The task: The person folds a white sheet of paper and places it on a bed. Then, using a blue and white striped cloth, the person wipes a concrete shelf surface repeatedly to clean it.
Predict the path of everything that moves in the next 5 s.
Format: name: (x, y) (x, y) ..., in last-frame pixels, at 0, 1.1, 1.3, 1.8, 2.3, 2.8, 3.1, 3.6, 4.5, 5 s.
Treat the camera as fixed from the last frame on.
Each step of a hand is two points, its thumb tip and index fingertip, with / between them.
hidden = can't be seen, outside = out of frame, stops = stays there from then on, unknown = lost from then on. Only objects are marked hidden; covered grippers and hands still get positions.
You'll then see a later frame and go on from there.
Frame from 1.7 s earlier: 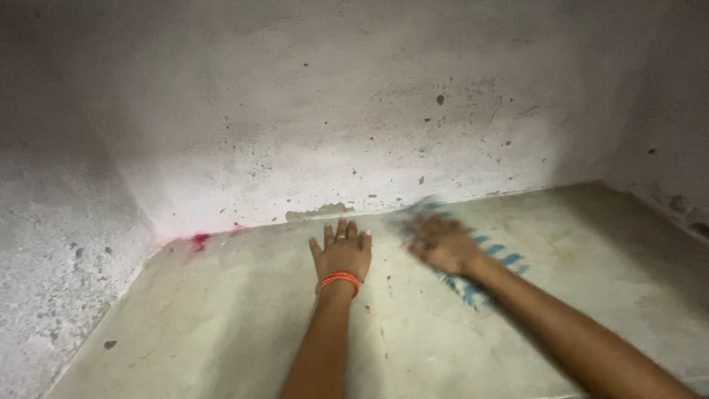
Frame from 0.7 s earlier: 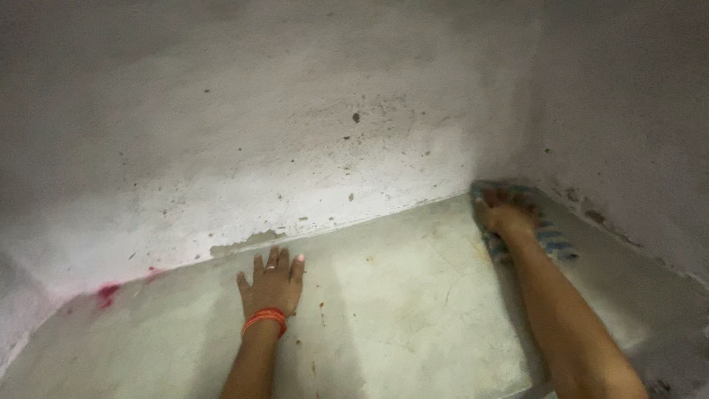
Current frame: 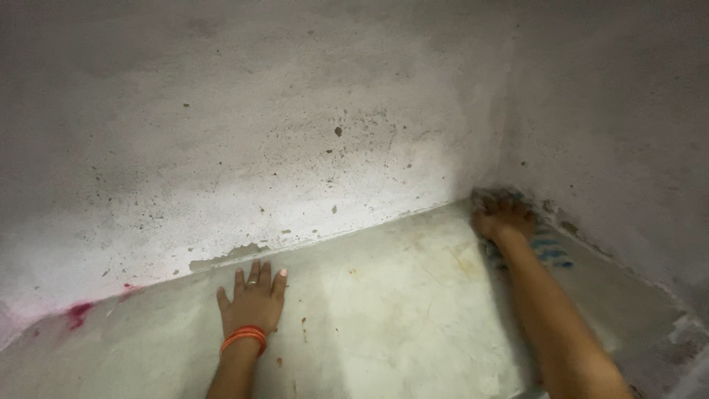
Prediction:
blue and white striped cloth: (518, 231) (519, 249) (432, 249) (381, 267) (500, 255) (334, 281) (458, 247) (453, 249) (525, 254) (376, 263)
left hand: (284, 275)/(264, 264) (281, 273)/(262, 262) (279, 270)/(259, 258) (277, 264)/(260, 255) (276, 264)/(259, 256) (273, 263)/(258, 257) (277, 264)/(262, 256) (280, 262)/(263, 255) (278, 261)/(263, 252) (273, 260)/(259, 253)
right hand: (476, 211)/(489, 197) (459, 226)/(474, 212) (381, 233)/(401, 213) (326, 273)/(320, 250) (452, 227)/(471, 210) (271, 287)/(280, 259) (394, 249)/(391, 223) (403, 237)/(414, 220) (458, 235)/(461, 215) (330, 258)/(334, 237)

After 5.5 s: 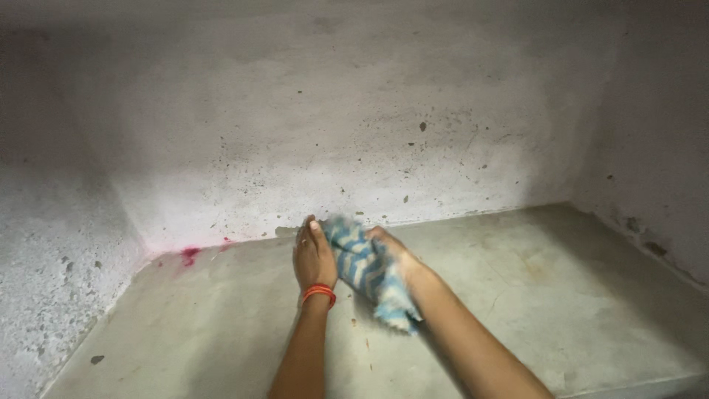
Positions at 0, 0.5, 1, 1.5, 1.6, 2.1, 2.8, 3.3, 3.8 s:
blue and white striped cloth: (369, 270) (396, 282) (539, 268) (494, 257) (454, 264) (404, 264) (398, 315) (550, 322) (415, 334)
left hand: (313, 223)/(312, 219) (323, 224)/(319, 220) (331, 226)/(326, 223) (331, 227)/(325, 223) (331, 226)/(324, 224) (328, 227)/(325, 226) (301, 237)/(320, 232) (348, 282)/(332, 265) (344, 278)/(335, 264)
right hand: (368, 238)/(360, 247) (381, 240)/(375, 231) (479, 232)/(490, 219) (450, 227)/(467, 213) (411, 232)/(427, 216) (348, 254)/(352, 235) (320, 319)/(318, 284) (477, 307)/(465, 288) (343, 314)/(351, 280)

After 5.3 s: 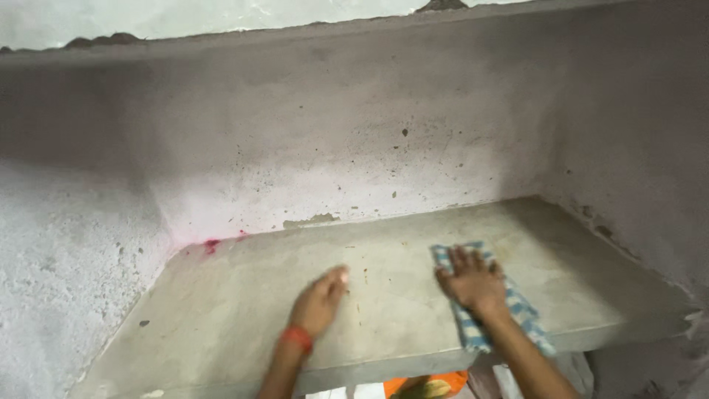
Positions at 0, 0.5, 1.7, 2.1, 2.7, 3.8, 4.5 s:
blue and white striped cloth: (487, 301) (416, 322) (494, 306) (573, 306) (437, 262) (421, 258) (507, 236)
left hand: (344, 281)/(344, 270) (427, 381)/(426, 357) (532, 394)/(502, 338) (426, 284)/(408, 264) (382, 256)/(362, 239) (368, 237)/(354, 227) (372, 237)/(356, 228)
right hand: (432, 270)/(446, 247) (361, 308)/(364, 278) (436, 293)/(439, 268) (524, 267)/(548, 251) (396, 242)/(402, 225) (375, 250)/(373, 232) (463, 221)/(469, 206)

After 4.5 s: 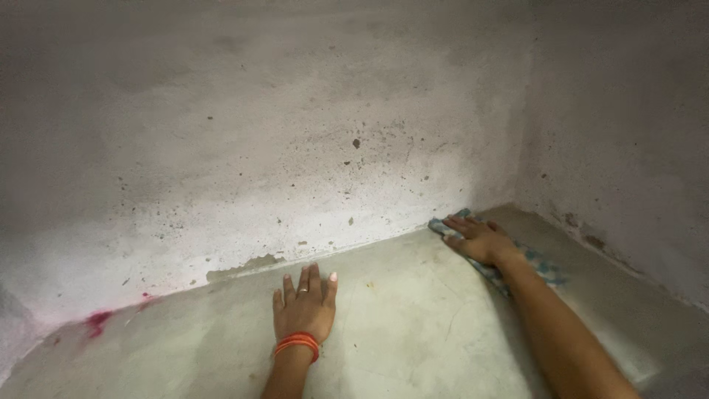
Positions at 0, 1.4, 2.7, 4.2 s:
blue and white striped cloth: (496, 253) (640, 324) (505, 276) (354, 300)
left hand: (335, 279)/(313, 266) (334, 286)/(314, 272) (334, 280)/(316, 262) (380, 271)/(357, 255)
right hand: (443, 239)/(447, 218) (571, 292)/(574, 261) (440, 248)/(450, 237) (394, 255)/(402, 249)

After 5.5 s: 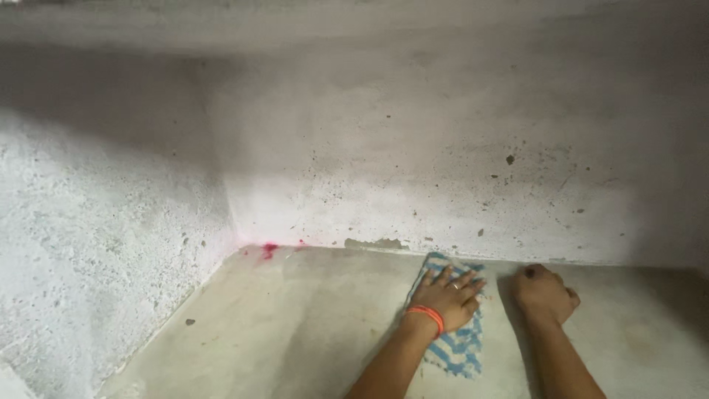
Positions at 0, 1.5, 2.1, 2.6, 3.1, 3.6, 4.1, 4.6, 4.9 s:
blue and white striped cloth: (450, 314) (240, 297) (190, 374) (375, 364) (261, 314) (363, 294) (308, 300) (258, 287) (297, 282)
left hand: (473, 299)/(478, 277) (255, 276)/(242, 259) (215, 339)/(192, 314) (412, 341)/(396, 307) (283, 287)/(262, 273) (378, 273)/(369, 260) (333, 280)/(326, 267) (273, 263)/(257, 249) (315, 258)/(295, 243)
right hand: (524, 273)/(527, 273) (518, 274)/(525, 276) (496, 310)/(503, 300) (492, 312)/(503, 303) (498, 311)/(506, 305) (494, 300)/(504, 329) (499, 297)/(509, 324) (498, 298)/(507, 310) (500, 295)/(506, 302)

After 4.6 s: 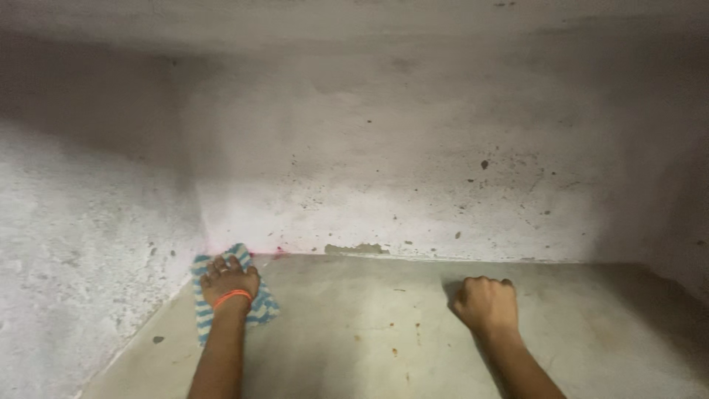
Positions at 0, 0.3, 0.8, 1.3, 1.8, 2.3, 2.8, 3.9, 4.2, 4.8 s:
blue and white striped cloth: (233, 294) (273, 287) (345, 297) (253, 299) (389, 299) (312, 292) (319, 287) (450, 294) (512, 291) (458, 290)
left hand: (249, 268)/(231, 255) (292, 262)/(271, 248) (373, 278)/(363, 257) (274, 275)/(254, 260) (411, 278)/(396, 257) (333, 273)/(318, 253) (339, 266)/(319, 249) (384, 275)/(368, 259) (385, 274)/(371, 259) (396, 271)/(379, 248)
right hand: (467, 294)/(475, 305) (469, 291)/(474, 298) (471, 280)/(476, 288) (465, 280)/(482, 266) (465, 278)/(477, 267) (466, 282)/(475, 270) (466, 280)/(478, 268) (428, 282)/(435, 262) (482, 272)/(503, 259) (435, 285)/(439, 266)

